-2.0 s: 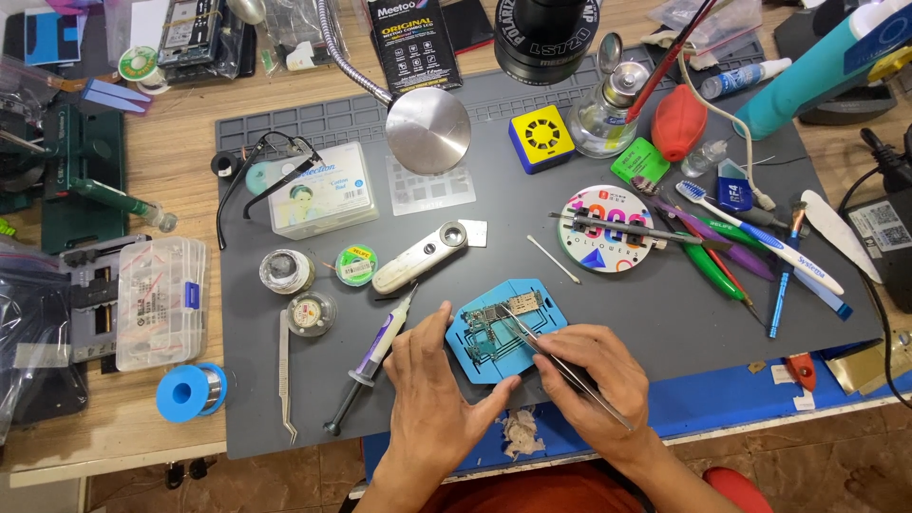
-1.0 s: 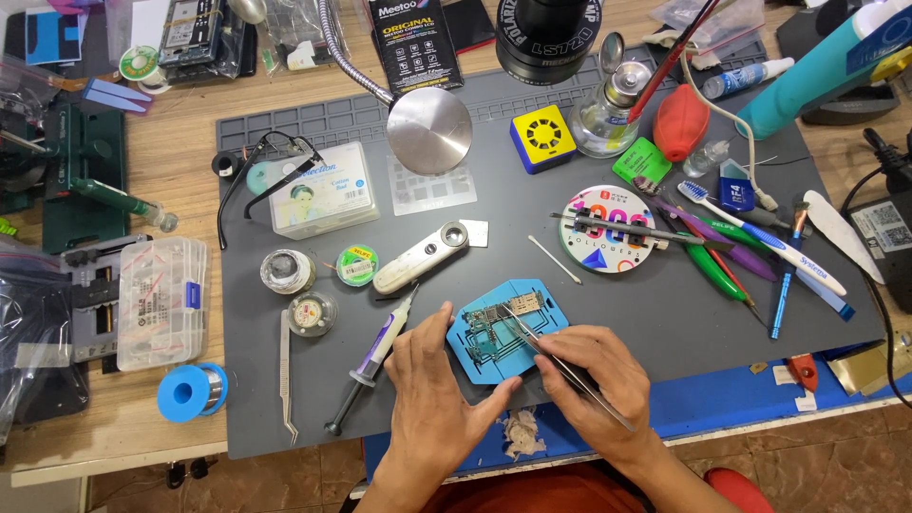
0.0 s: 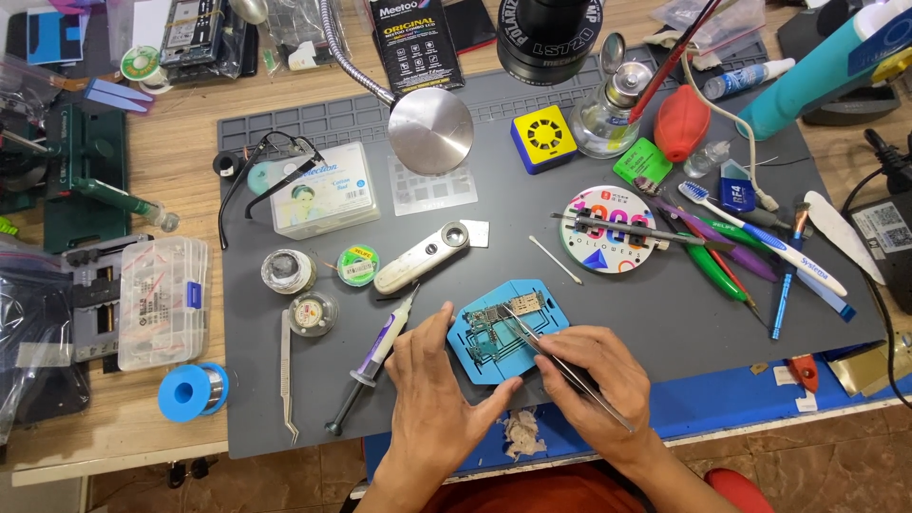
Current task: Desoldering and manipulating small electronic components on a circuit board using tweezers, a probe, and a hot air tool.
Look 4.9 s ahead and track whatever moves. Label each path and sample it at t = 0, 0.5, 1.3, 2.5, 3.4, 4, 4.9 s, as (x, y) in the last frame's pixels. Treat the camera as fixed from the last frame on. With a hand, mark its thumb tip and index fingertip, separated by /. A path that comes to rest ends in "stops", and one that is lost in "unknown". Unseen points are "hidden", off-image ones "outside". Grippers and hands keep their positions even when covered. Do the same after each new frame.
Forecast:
blue holder with circuit board: (506, 329) (506, 329) (506, 329) (500, 331) (486, 337) (488, 331) (487, 329)
straight metal tweezers: (567, 366) (571, 369) (572, 370) (569, 316) (591, 398) (624, 357) (602, 364)
left hand: (514, 383)/(450, 310) (514, 384)/(450, 310) (514, 384)/(450, 310) (478, 373)/(449, 305) (524, 392)/(444, 308) (498, 386)/(454, 305) (495, 380)/(453, 303)
right hand: (539, 362)/(543, 340) (543, 364)/(546, 346) (542, 364)/(544, 347) (546, 321)/(533, 286) (579, 417)/(557, 365) (597, 348)/(589, 327) (557, 359)/(554, 342)

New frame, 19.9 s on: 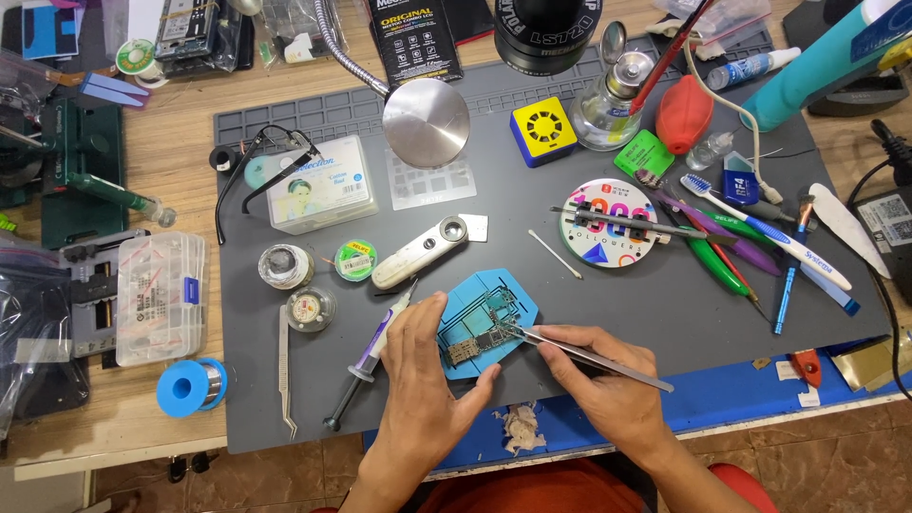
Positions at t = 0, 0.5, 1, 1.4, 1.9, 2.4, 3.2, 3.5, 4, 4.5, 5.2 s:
straight metal tweezers: (591, 358) (591, 358) (601, 360) (599, 367) (607, 365) (589, 370) (590, 356) (610, 344) stops
left hand: (490, 369)/(444, 298) (490, 369)/(444, 298) (489, 372)/(449, 299) (507, 374)/(443, 298) (532, 389)/(447, 317) (500, 403)/(454, 338) (494, 400)/(457, 338) (496, 404)/(454, 332) (497, 400)/(457, 329) (497, 400)/(458, 325) (519, 393)/(450, 285)
right hand: (545, 349)/(542, 330) (546, 349)/(542, 330) (556, 350)/(555, 329) (552, 358)/(550, 336) (573, 351)/(571, 324) (563, 359)/(552, 330) (571, 353)/(565, 305) (579, 339)/(574, 291) (563, 337)/(556, 313) (558, 337)/(549, 314) (567, 337)/(564, 307)

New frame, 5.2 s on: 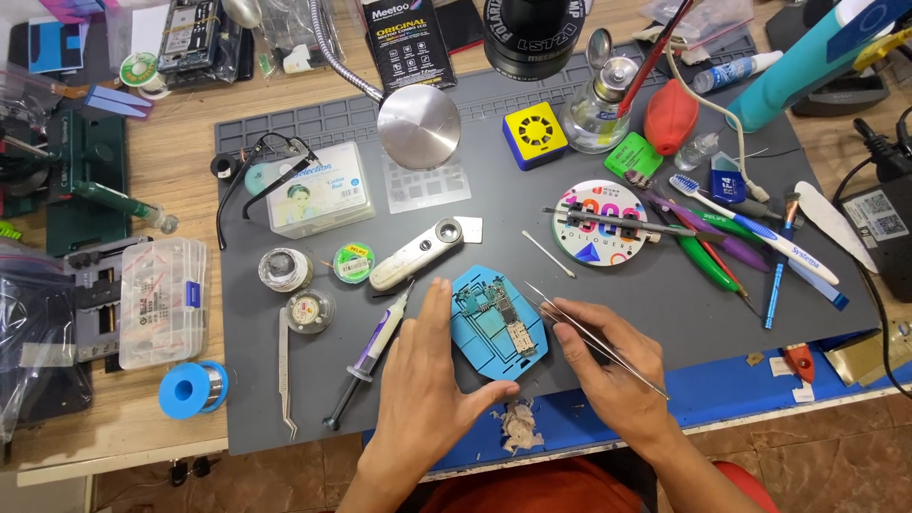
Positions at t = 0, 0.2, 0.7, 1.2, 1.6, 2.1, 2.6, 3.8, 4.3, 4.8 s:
blue holder with circuit board: (496, 323) (500, 329) (498, 348) (498, 342) (505, 331) stops
straight metal tweezers: (596, 341) (600, 345) (594, 339) (584, 376) (562, 380) (559, 376) stops
left hand: (514, 390)/(445, 284) (528, 393)/(447, 292) (500, 395)/(438, 317) (495, 390)/(446, 309) (508, 380)/(447, 310) stops
right hand: (559, 332)/(556, 303) (564, 336)/(560, 306) (564, 332)/(556, 296) (544, 361)/(549, 329) (526, 368)/(527, 345) (523, 364)/(524, 341) stops

